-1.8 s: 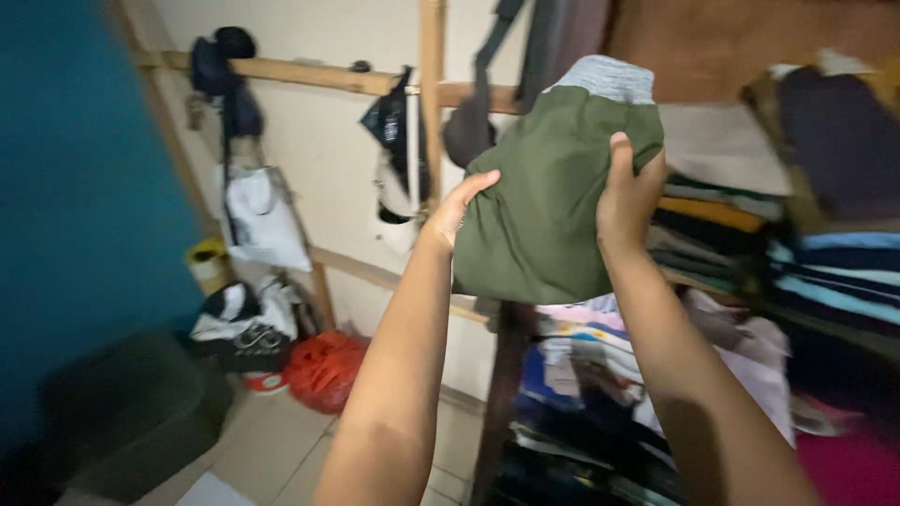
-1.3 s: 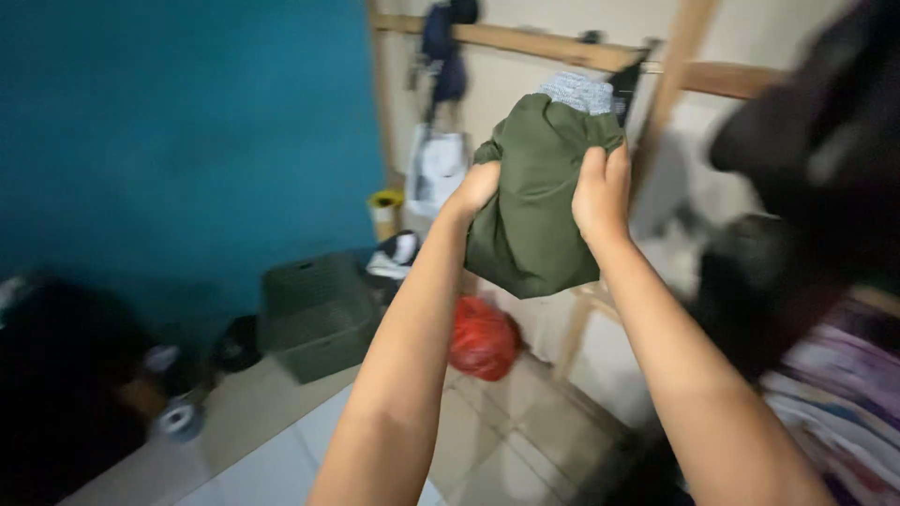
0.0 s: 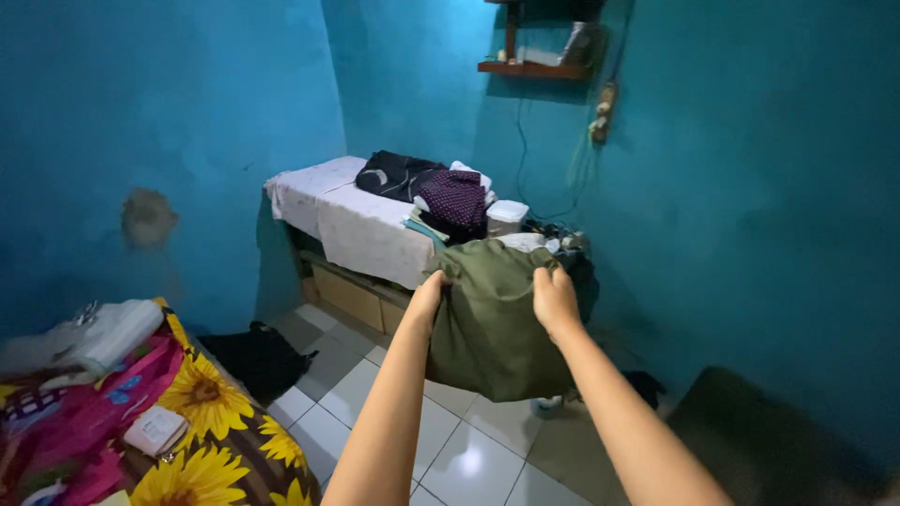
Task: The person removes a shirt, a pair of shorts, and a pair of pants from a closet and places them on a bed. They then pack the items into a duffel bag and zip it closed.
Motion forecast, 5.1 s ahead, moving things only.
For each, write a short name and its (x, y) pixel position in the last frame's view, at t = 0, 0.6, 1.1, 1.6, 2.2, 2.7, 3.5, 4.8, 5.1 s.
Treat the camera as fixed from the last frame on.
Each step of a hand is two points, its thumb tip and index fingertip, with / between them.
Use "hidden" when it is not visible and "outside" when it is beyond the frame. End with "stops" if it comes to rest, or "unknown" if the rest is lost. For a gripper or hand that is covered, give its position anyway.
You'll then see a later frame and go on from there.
olive green shorts with grey waistband: (495, 316) (478, 262) (450, 211) (435, 198) (433, 172) (428, 174) (435, 138) stops
left hand: (442, 274)/(450, 285) (438, 242)/(435, 230) (418, 195)/(415, 191) (411, 176)/(406, 188) (412, 152)/(415, 154) (424, 158)/(424, 143) (421, 163)/(423, 148) (396, 142)/(397, 130) (393, 139)/(392, 130)
right hand: (542, 268)/(543, 268) (519, 232)/(518, 230) (483, 189)/(485, 187) (469, 168)/(471, 168) (468, 162)/(478, 163) (428, 160)/(437, 146) (426, 165)/(441, 157) (395, 142)/(402, 129) (397, 141)/(407, 127)

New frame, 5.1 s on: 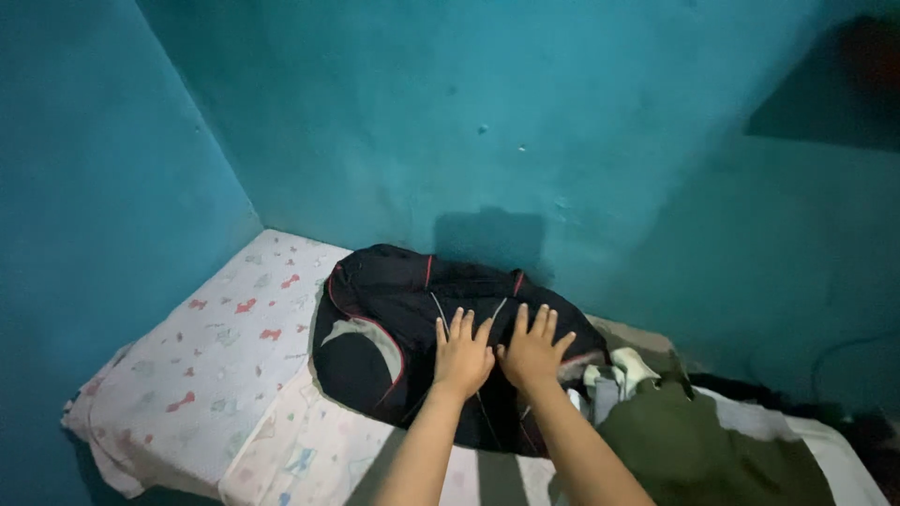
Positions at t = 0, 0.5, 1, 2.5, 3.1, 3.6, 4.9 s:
black duffel bag with red piping: (447, 344) (447, 344) (475, 350) (473, 369) (489, 375) (486, 381) (487, 393)
left hand: (491, 349)/(486, 316) (456, 313)/(459, 283) (458, 307)/(460, 270) (501, 294)/(510, 312) (489, 311)/(488, 316) (481, 312)/(492, 312) (489, 325)/(489, 322)
right hand: (499, 346)/(525, 302) (484, 309)/(530, 288) (514, 322)/(543, 325) (491, 349)/(519, 341) (462, 318)/(491, 304) (463, 310)/(483, 305) (482, 315)/(511, 317)

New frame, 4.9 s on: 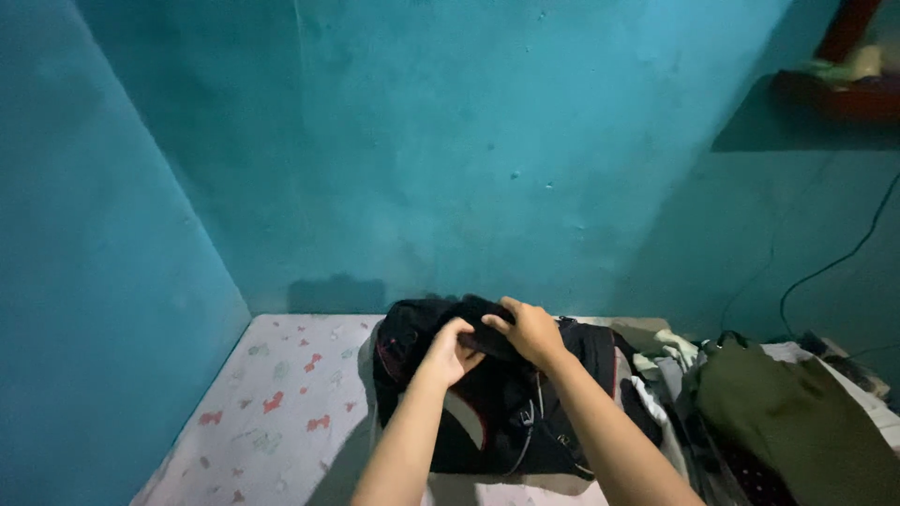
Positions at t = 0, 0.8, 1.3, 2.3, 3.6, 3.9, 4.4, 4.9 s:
black duffel bag with red piping: (503, 389) (512, 382) (501, 375) (497, 392) (463, 367) (452, 364) (450, 364) (433, 379)
left hand: (472, 329)/(469, 327) (475, 352)/(467, 363) (464, 386)/(438, 360) (476, 322)/(469, 310) (434, 365)/(428, 341) (406, 377)/(405, 366) (401, 395)/(396, 388) (507, 347)/(495, 327)
right hand: (483, 317)/(502, 310) (535, 302)/(553, 294) (520, 272)/(537, 261) (520, 280)/(524, 287) (498, 346)/(519, 305) (498, 362)/(515, 328) (492, 369)/(509, 338) (486, 395)/(499, 378)

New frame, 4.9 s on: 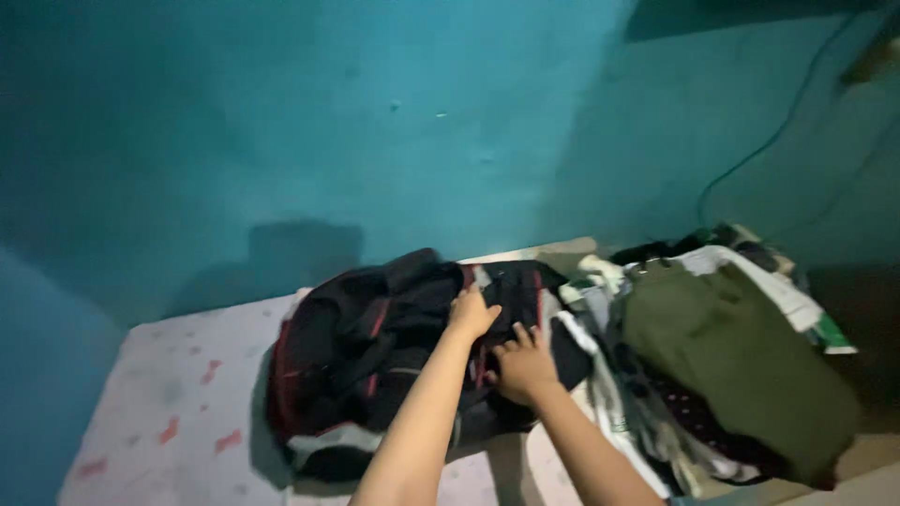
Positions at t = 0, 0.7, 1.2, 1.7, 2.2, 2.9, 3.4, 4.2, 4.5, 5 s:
black duffel bag with red piping: (422, 365) (448, 357) (500, 383) (542, 419) (507, 440) (506, 424) (507, 407) (518, 420) (528, 413) (532, 404)
left hand: (499, 308)/(479, 285) (523, 345)/(548, 314) (588, 284)/(596, 268) (632, 301)/(634, 289) (580, 307)/(578, 299) (566, 312)/(541, 367) (556, 333)/(558, 345) (571, 338)/(574, 357) (607, 338)/(604, 356) (570, 330)/(567, 347)
right hand: (490, 376)/(499, 350) (549, 303)/(556, 296) (606, 286)/(606, 279) (657, 309)/(661, 301) (587, 368)/(592, 356) (565, 359)/(572, 351) (613, 343)/(596, 331) (606, 342)/(599, 338) (619, 314)/(614, 327) (620, 295)/(620, 304)

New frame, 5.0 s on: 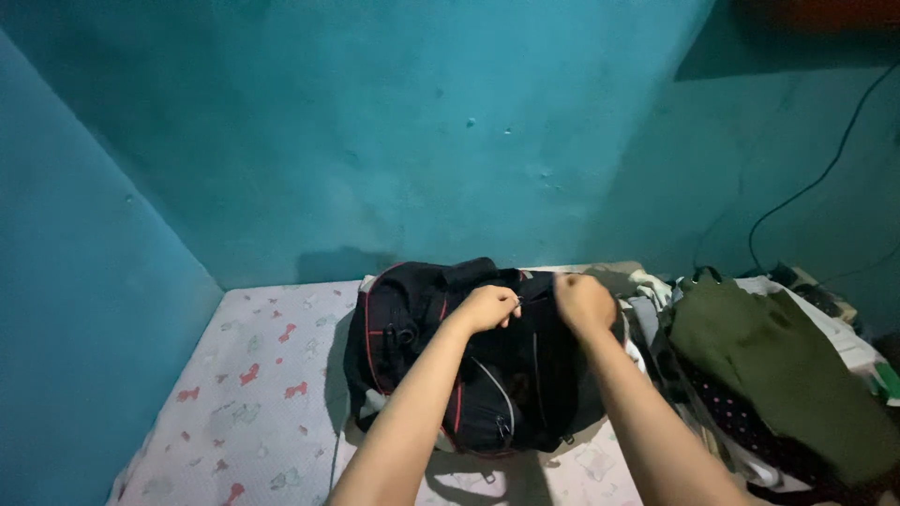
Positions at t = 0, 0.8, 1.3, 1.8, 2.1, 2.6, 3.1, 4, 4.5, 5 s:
black duffel bag with red piping: (485, 360) (485, 344) (493, 337) (489, 335) (484, 327) (490, 322) (484, 321) (490, 318) (499, 328) (507, 328)
left hand: (516, 299)/(516, 315) (478, 298)/(479, 309) (485, 276)/(484, 286) (476, 278)/(480, 288) (442, 285)/(447, 297) (449, 278)/(450, 290) (422, 289)/(426, 300) (399, 297)/(400, 296) (423, 291)/(426, 294) (403, 276)/(409, 278)
right hand: (558, 273)/(565, 284) (538, 262)/(545, 270) (490, 263)/(510, 281) (506, 246)/(511, 254) (517, 236)/(521, 246) (449, 265)/(476, 277) (461, 247)/(472, 249) (473, 246)/(482, 246) (429, 264)/(456, 284) (436, 255)/(451, 269)

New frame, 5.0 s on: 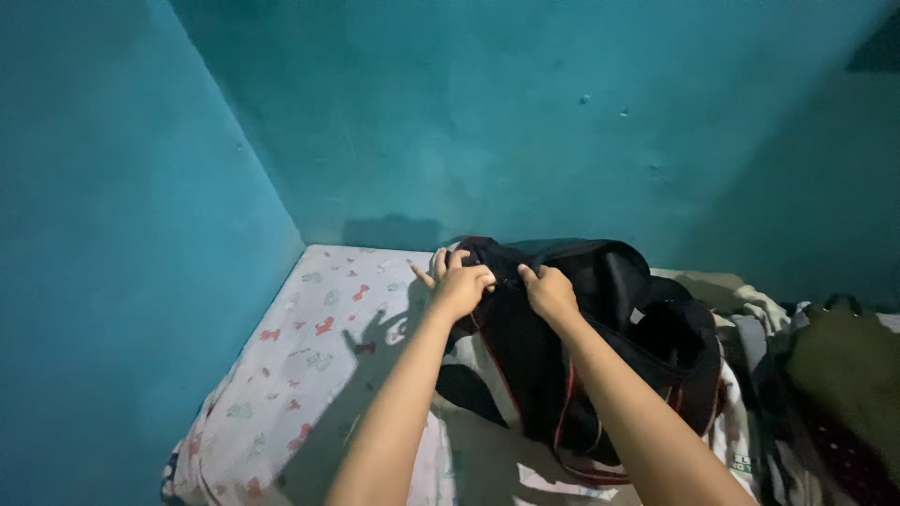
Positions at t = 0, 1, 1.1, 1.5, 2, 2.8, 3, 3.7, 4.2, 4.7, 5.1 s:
black duffel bag with red piping: (584, 354) (564, 356) (563, 357) (546, 366) (554, 364) (564, 364) (563, 363) (558, 357) (560, 355) (582, 370) (549, 380)
left hand: (487, 282)/(492, 284) (461, 259)/(461, 261) (460, 264)/(459, 265) (444, 271)/(440, 271) (465, 271)/(463, 270) (481, 271)/(480, 271) (477, 263)/(477, 263) (420, 265)/(425, 272) (424, 286)/(429, 297) (459, 288)/(443, 263) (561, 338)/(574, 306)
right hand: (522, 267)/(534, 283) (479, 286)/(493, 269) (477, 288)/(490, 274) (462, 312)/(477, 303) (477, 288)/(489, 285) (480, 292)/(487, 296) (476, 296)/(486, 301) (495, 371)/(494, 359) (521, 267)/(549, 251) (515, 303)/(533, 294) (583, 321)/(599, 316)

